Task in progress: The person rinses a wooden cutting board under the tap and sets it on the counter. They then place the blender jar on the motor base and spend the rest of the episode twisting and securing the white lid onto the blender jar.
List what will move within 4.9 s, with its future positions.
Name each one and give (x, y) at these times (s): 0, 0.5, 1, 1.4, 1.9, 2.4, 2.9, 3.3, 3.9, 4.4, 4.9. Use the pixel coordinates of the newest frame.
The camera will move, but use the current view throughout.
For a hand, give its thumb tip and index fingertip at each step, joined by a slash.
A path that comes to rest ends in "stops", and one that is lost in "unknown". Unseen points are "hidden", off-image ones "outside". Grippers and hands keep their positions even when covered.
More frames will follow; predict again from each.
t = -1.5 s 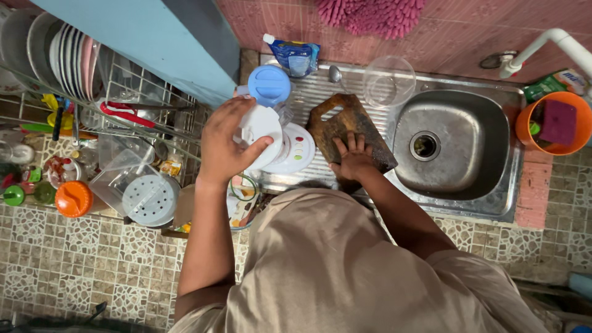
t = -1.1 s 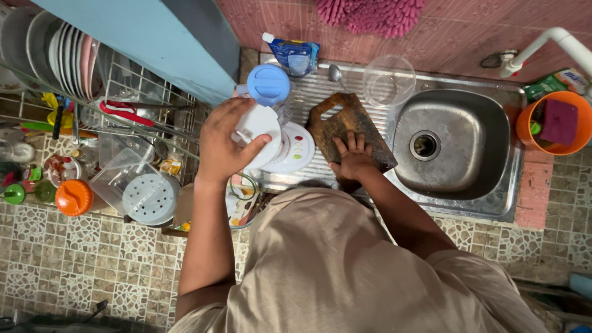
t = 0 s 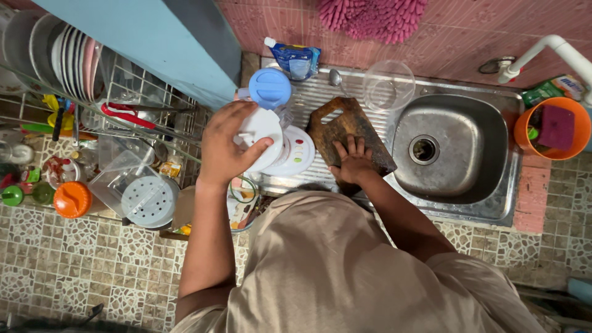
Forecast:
wooden cutting board: (349, 142) (349, 142) (349, 142) (349, 142) (349, 142) (349, 142) (349, 142) (349, 142) (349, 142) (354, 153) (346, 155)
left hand: (273, 141)/(254, 106) (272, 142)/(254, 108) (272, 142)/(254, 108) (273, 143)/(255, 108) (273, 140)/(255, 105) (277, 142)/(259, 107) (284, 149)/(265, 104) (285, 153)/(268, 107) stops
right hand: (329, 169)/(337, 141) (329, 170)/(337, 142) (329, 170)/(337, 142) (329, 170)/(337, 143) (329, 170)/(337, 142) (331, 171)/(340, 144) (333, 175)/(341, 148) (331, 174)/(341, 147) (330, 178)/(339, 146) (329, 180)/(344, 151) (348, 168)/(381, 154)

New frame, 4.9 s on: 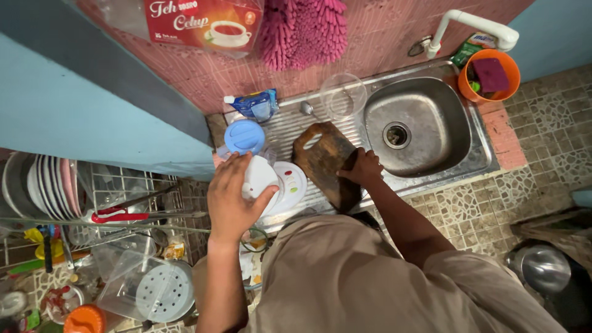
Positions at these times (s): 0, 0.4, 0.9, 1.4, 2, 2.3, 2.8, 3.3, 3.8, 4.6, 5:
right hand: (338, 175)/(360, 151) (337, 177)/(361, 161) (305, 177)/(303, 159) (302, 195)/(291, 168) (305, 192)/(292, 167) stops

